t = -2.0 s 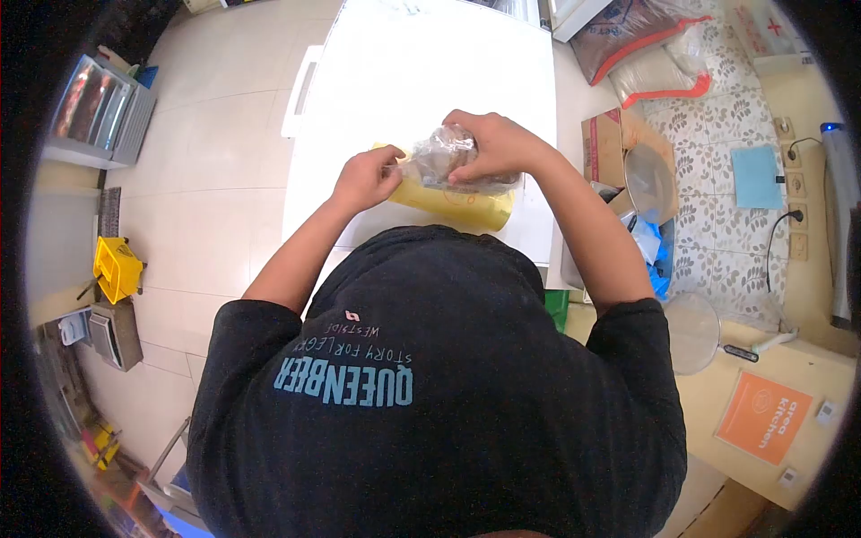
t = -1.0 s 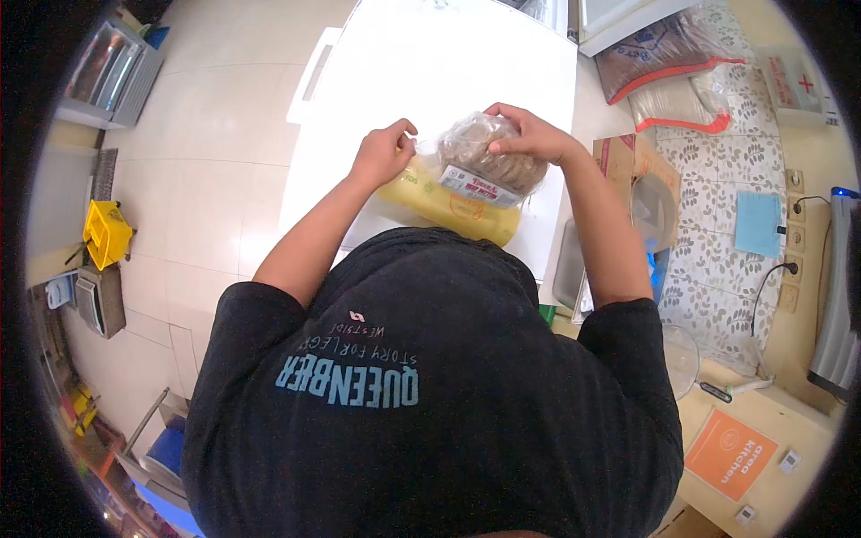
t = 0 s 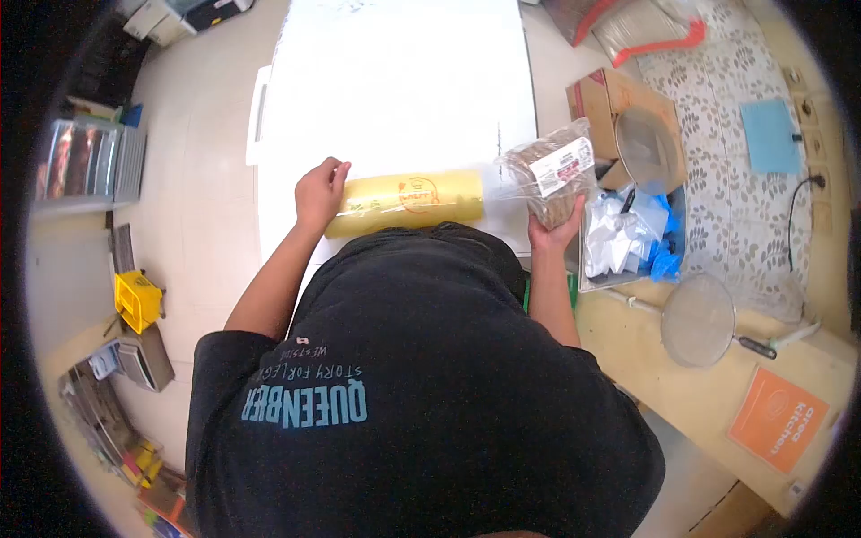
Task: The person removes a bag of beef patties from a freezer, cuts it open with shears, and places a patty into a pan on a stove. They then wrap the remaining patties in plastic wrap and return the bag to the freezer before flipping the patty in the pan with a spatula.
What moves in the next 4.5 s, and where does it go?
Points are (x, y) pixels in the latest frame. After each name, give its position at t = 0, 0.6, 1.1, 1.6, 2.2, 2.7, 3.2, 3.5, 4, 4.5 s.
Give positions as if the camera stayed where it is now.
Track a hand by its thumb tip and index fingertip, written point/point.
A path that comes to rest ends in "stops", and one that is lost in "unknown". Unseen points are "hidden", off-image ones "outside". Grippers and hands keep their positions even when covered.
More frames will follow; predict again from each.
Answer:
clear bag of beef patties: (552, 171) (454, 152) (338, 279) (142, 357) (114, 303) (116, 220) (129, 132) (171, 41) outside outside
yellow plastic wrap roll: (406, 202) (406, 202) (406, 202) (406, 202) (375, 245) (377, 221) (417, 182) (504, 57) (574, 53) (595, 65)
left hand: (348, 162)/(341, 166) (416, 150)/(427, 135) (232, 299)/(282, 261) (128, 411)/(129, 380) (88, 317)/(102, 297) (81, 232)/(98, 214) (96, 131)/(116, 122) (144, 32)/(162, 29) outside outside
right hand: (585, 193)/(568, 172) (499, 196)/(494, 153) (353, 284)/(327, 255) (151, 382)/(141, 339) (347, 202)/(375, 188) (329, 226)/(357, 211) (366, 195)/(392, 193) (481, 53)/(499, 58) (583, 37)/(578, 39) (630, 47)/(630, 53)

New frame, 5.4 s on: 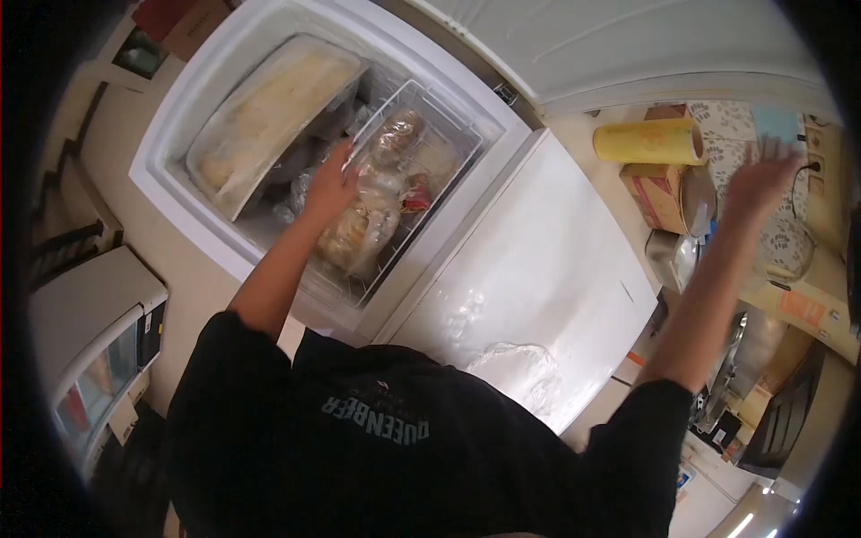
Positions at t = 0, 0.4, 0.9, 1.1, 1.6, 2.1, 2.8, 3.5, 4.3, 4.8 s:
white chest freezer lid: (619, 47) outside (198, 258) (294, 278) (407, 365) hidden hidden hidden hidden hidden
clear plastic scrap: (518, 374) (518, 374) (518, 374) (518, 374) (530, 380) (539, 492) (580, 504) (600, 483) (654, 433) (670, 411)
left hand: (357, 166)/(348, 138) (242, 274)/(235, 252) (265, 438)/(285, 379) (285, 383)/(298, 354) (377, 411)/(367, 374) (540, 531)/(537, 524) (592, 520)/(586, 523) (608, 509)/(613, 508) (668, 447)/(669, 444) (685, 428)/(684, 428)

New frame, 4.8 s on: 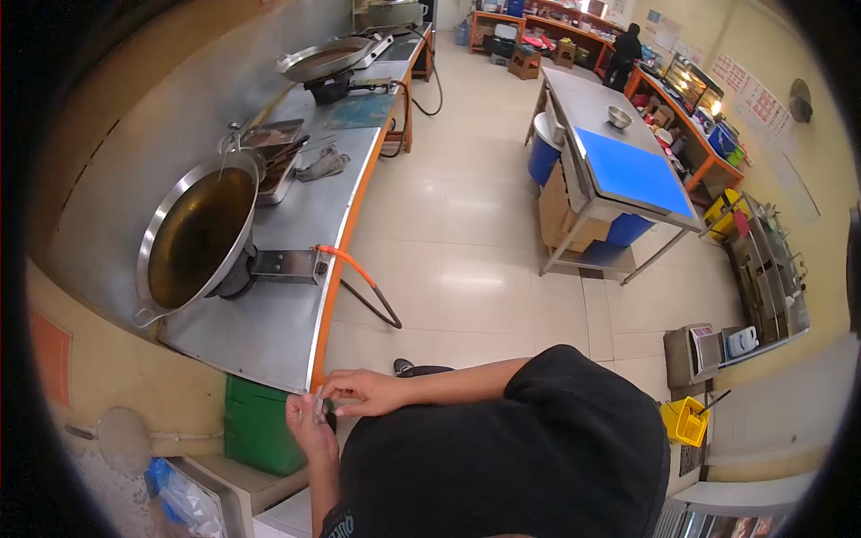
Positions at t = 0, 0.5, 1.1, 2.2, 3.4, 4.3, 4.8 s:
clear plastic scrap: (320, 405) (281, 283) hidden hidden hidden hidden hidden
green trash bin lid: (260, 424) (260, 424) (223, 422) (249, 420) hidden hidden hidden
left hand: (302, 391)/(304, 405) (271, 342)/(267, 334) (260, 413)/(257, 407) (325, 456)/(325, 452) (421, 193)/(417, 198) (430, 148)/(428, 150) (427, 78)/(425, 83)
right hand: (340, 408)/(326, 395) (296, 336)/(283, 328) (308, 300)/(301, 299) (468, 344)/(473, 342) (532, 208)/(534, 212) (521, 88)/(521, 90) (501, 89)/(503, 93)

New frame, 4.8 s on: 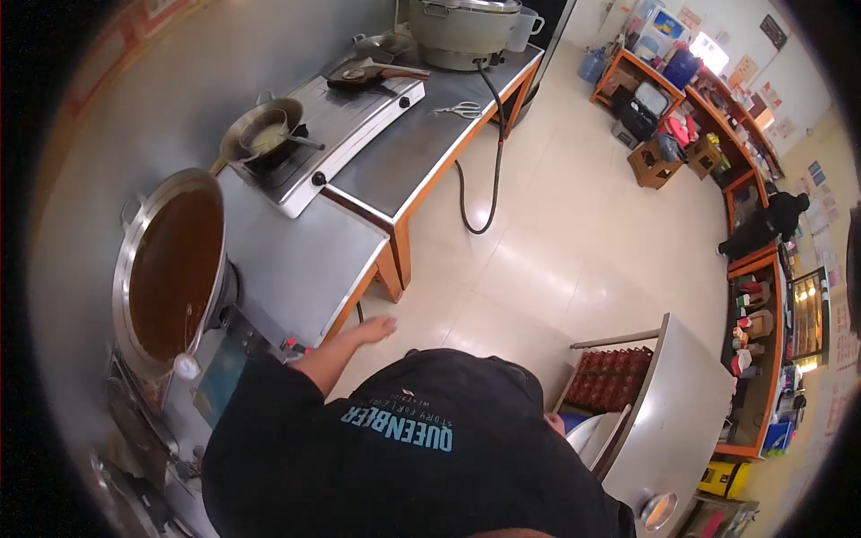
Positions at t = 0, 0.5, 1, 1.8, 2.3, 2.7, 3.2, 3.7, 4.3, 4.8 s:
gray slotted spatula: (370, 74) (370, 74) (370, 74) (384, 62) (379, 65) (381, 63) (370, 62) (370, 65) (370, 56) (376, 55)
round beef patty: hidden (352, 74) (352, 74) (352, 74) (355, 64) (363, 57) (361, 53) (357, 55) (368, 40) (373, 41)
left hand: (397, 325)/(395, 322) (462, 243)/(455, 242) (422, 141)/(420, 142) (408, 67)/(414, 68) (413, 69)/(418, 72) stops
right hand: (539, 408)/(539, 408) (587, 288)/(587, 290) (489, 83)/(486, 80) (425, 40)/(417, 39) (422, 37)/(412, 33) (424, 35)/(411, 32) (413, 37)/(402, 33) (398, 38)/(401, 40) (407, 35)/(400, 34) (415, 35)/(404, 29)

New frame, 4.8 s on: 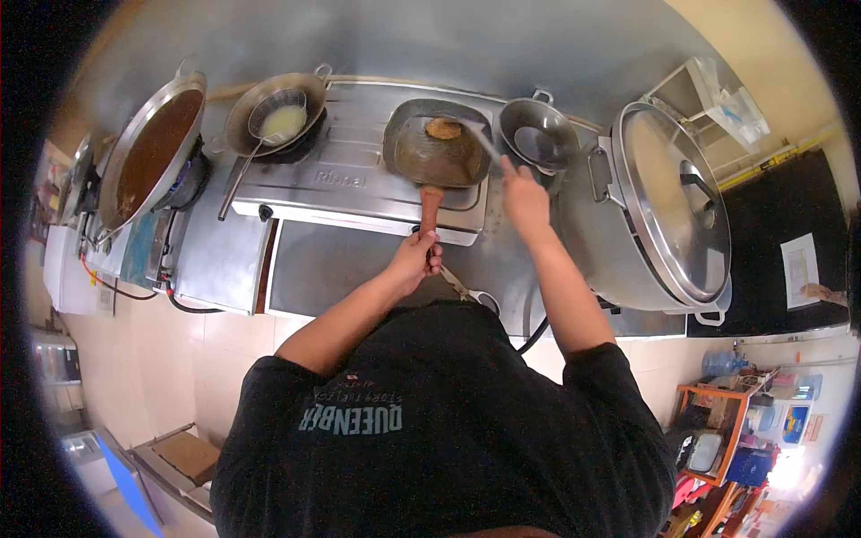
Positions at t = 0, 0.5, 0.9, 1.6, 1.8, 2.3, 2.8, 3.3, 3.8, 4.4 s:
gray slotted spatula: (484, 143) (469, 168) (471, 178) (491, 146) (497, 165) (449, 173) (481, 145) (471, 175) (477, 161) (471, 184)
round beef patty: (443, 129) (428, 162) (422, 157) (458, 135) (462, 152) (411, 156) (450, 132) (438, 157) (428, 146) (428, 146)
left hand: (432, 228)/(437, 236) (429, 229)/(435, 237) (429, 229)/(435, 237) (430, 227)/(436, 235) (431, 227)/(437, 235) (433, 227)/(438, 235) (431, 225)/(437, 233) (433, 225)/(439, 234) (435, 222)/(441, 229) (407, 238)/(418, 245)
right hand: (512, 179)/(511, 154) (512, 217)/(501, 188) (515, 223)/(504, 199) (525, 185)/(511, 155) (538, 212)/(525, 181) (494, 214)/(477, 184) (519, 188)/(505, 157) (516, 226)/(501, 193) (497, 210)/(501, 183) (506, 220)/(505, 200)

